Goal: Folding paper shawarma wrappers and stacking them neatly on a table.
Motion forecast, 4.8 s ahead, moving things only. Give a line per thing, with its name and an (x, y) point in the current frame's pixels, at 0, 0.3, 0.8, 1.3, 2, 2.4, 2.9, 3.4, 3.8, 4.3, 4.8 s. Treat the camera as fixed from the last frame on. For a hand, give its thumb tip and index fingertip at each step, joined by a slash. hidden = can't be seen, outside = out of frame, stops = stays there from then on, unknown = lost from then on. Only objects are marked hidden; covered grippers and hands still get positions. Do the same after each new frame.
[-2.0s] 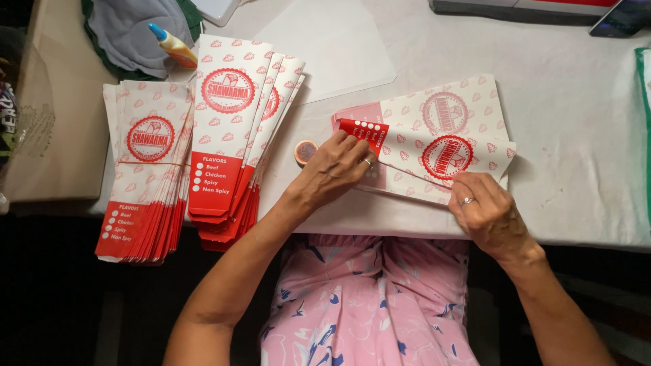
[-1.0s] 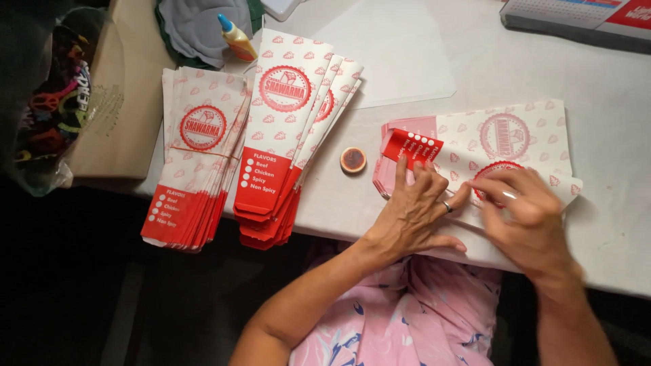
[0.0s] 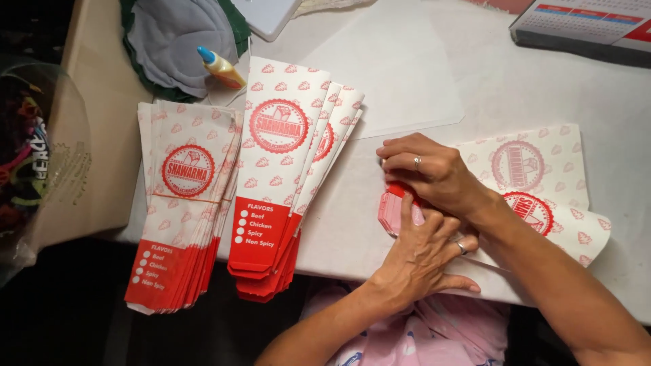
red and white shawarma wrapper: (509, 208) (492, 208) (519, 208) (489, 211) (505, 214) (510, 216) (501, 214) (494, 210) (490, 206) (505, 220) (499, 213)
small round orange jar: (384, 161) (555, 206) (395, 167) (490, 204) (622, 257) (618, 267) (616, 265) (606, 233) (597, 206) (610, 215) (623, 223)
left hand: (480, 290)/(470, 241) (478, 292)/(477, 222) (475, 290)/(471, 233) (476, 289)/(478, 220) (446, 228)/(483, 220) (458, 217)/(469, 219) (460, 255)/(497, 235) (477, 260)/(497, 237) (483, 264)/(491, 236) (482, 265)/(485, 246) (494, 279)/(497, 235)
right hand: (387, 177)/(385, 167) (552, 220)/(555, 209) (391, 178)/(394, 173) (518, 224)/(522, 214) (601, 241)/(627, 237) (556, 269)/(557, 269) (580, 259)/(591, 258) (500, 192)/(479, 183) (591, 220)/(586, 208) (391, 173)/(379, 168) (616, 220)/(616, 212)

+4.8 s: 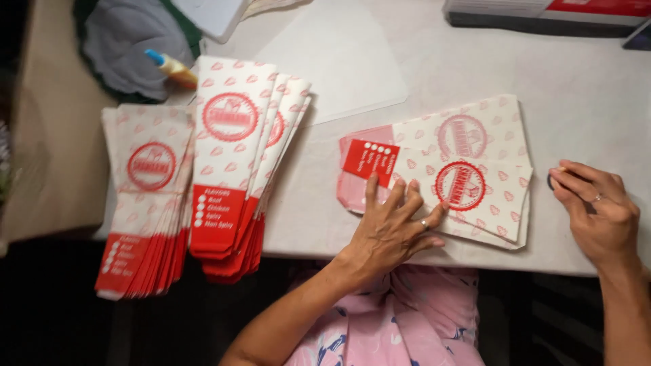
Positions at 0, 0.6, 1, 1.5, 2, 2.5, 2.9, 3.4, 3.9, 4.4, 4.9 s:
red and white shawarma wrapper: (439, 180) (430, 144) (222, 139) (230, 144) stops
red and white shawarma wrapper: (442, 140) (442, 140) (442, 140) (438, 164) stops
small round orange jar: (555, 180) (557, 185) (586, 192) (593, 198) stops
left hand: (444, 244)/(444, 202) (407, 152)/(451, 140) (273, 173)/(206, 139) (343, 195)/(329, 164) (349, 212)/(353, 165) (361, 212)/(348, 197) (365, 214)/(351, 198) (365, 215)/(353, 196) (364, 204)/(349, 199) (368, 216)/(353, 194) (364, 213)/(352, 196)
right hand: (558, 181)/(555, 173) (557, 183)/(557, 172) (580, 198)/(579, 176) (449, 236)/(456, 221) (483, 251)/(521, 202) (455, 245)/(474, 221) (428, 232)/(434, 226) (431, 225)/(435, 227) (420, 225)/(430, 225) (424, 215)/(431, 224) (425, 215)/(431, 224)

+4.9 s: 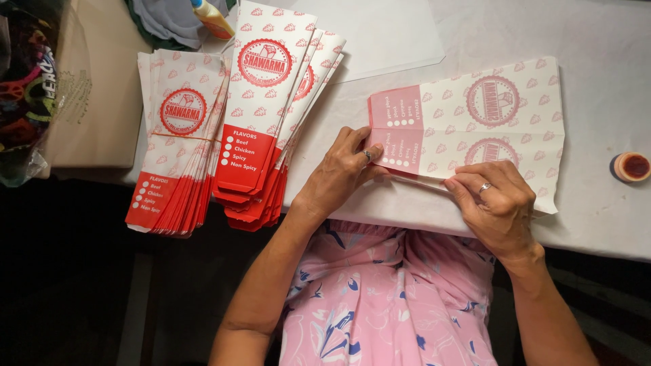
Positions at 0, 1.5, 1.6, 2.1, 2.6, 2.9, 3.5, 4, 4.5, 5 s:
red and white shawarma wrapper: (467, 130) (466, 130) (466, 130) (467, 132) (467, 134) (470, 135) (470, 140) (470, 140) (465, 137) (457, 142)
left hand: (388, 170)/(377, 153) (394, 167)/(375, 153) (390, 162)/(383, 146) (383, 168)/(379, 141) (381, 160)/(377, 159) (380, 159)/(376, 158) (380, 149)/(371, 153) (363, 158)/(390, 153) (390, 183)/(406, 158) (430, 225)/(445, 173)
right hand: (450, 174)/(456, 183) (442, 182)/(454, 181) (434, 182)/(443, 178) (416, 170)/(423, 174) (419, 172)/(425, 174) (421, 170)/(426, 174) (425, 164)/(430, 166) (426, 164)/(430, 168) (461, 176)/(470, 180) (457, 181)/(472, 181)

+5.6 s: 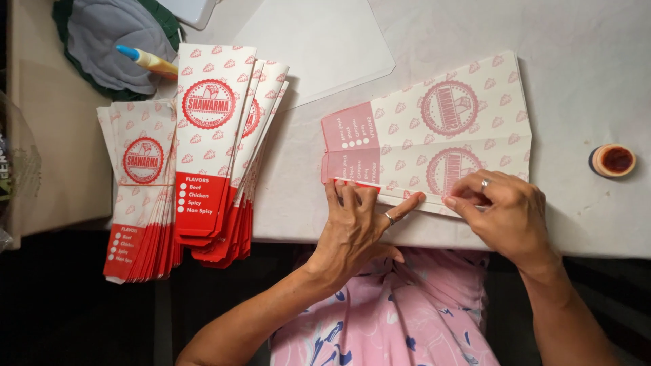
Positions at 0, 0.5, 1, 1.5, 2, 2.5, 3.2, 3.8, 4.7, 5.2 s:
red and white shawarma wrapper: (427, 144) (427, 146) (425, 145) (426, 145) (424, 145) (424, 146) (421, 147) (413, 145) stops
small round orange jar: (612, 161) (612, 161) (612, 161) (592, 162) (517, 216) (500, 218) (441, 208) (385, 195) (398, 197) (323, 170)
left hand: (404, 263)/(427, 196) (402, 261)/(426, 195) (401, 260)/(420, 195) (399, 255)/(422, 194) (393, 255)/(418, 194) (394, 255)/(419, 195) (392, 252)/(418, 192) (391, 247)/(363, 180) (412, 212)/(401, 198) (337, 179)/(330, 171)
right hand: (448, 197)/(457, 199) (473, 200)/(484, 204) (514, 198)/(515, 205) (577, 149)/(584, 141) (499, 222)/(512, 220) (483, 227)/(495, 221) (439, 220)/(432, 215) (381, 204)/(378, 181) (410, 206)/(413, 201) (412, 207)/(416, 201)

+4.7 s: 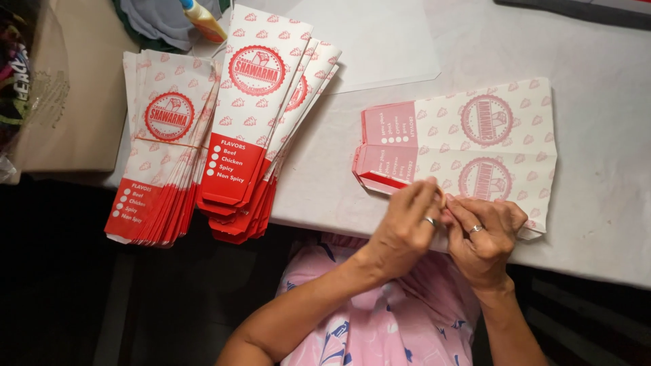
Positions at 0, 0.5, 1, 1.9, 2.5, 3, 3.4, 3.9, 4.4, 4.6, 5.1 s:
red and white shawarma wrapper: (460, 149) (463, 148) (463, 150) (465, 153) (470, 153) (527, 118) (468, 146) (463, 144) (465, 147) (466, 148) (462, 160)
small round orange jar: (439, 195) (375, 155) (338, 147) (328, 157) stops
left hand: (447, 212)/(439, 197) (383, 167)/(379, 158) (349, 153)/(342, 146) (378, 177)/(373, 182) (440, 221)/(434, 203) (441, 220)/(432, 203) (446, 213)/(441, 175) (444, 212)/(435, 175) (443, 211)/(436, 176) (442, 208)/(435, 174) (414, 180)/(417, 172)
right hand: (441, 207)/(446, 202) (442, 209)/(449, 203) (443, 207)/(448, 202) (449, 204)/(452, 196) (460, 195)/(457, 193) (476, 170)/(472, 169) (452, 165)/(462, 170) (486, 80)/(485, 85) (487, 88)/(496, 84) (487, 136)/(497, 136) (451, 186)/(458, 192)

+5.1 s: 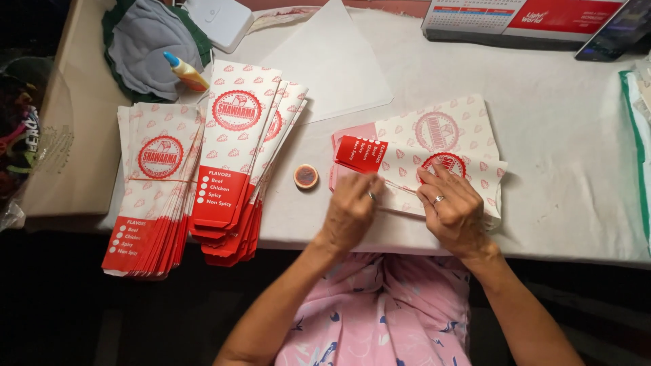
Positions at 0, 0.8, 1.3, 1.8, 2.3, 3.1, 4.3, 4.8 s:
red and white shawarma wrapper: (419, 166) (424, 170) (421, 173) (419, 174) (420, 169) (431, 172) (419, 172) (421, 171)
small round orange jar: (306, 177) (306, 177) (306, 177) (306, 177) (302, 176) (335, 134) (502, 172) (493, 157)
left hand: (382, 188)/(384, 181) (359, 170)/(368, 175) (376, 174)/(375, 177) (387, 196)/(410, 179) (410, 210)/(409, 179) (410, 248)/(415, 198) (414, 251)/(420, 185) (415, 251)/(419, 184)
right hand: (414, 189)/(421, 194) (458, 207)/(456, 210) (457, 202)/(457, 214) (464, 218)/(452, 213) (312, 190)/(303, 180) (337, 147)/(330, 129) (504, 179)/(504, 164) (496, 154)/(481, 153)

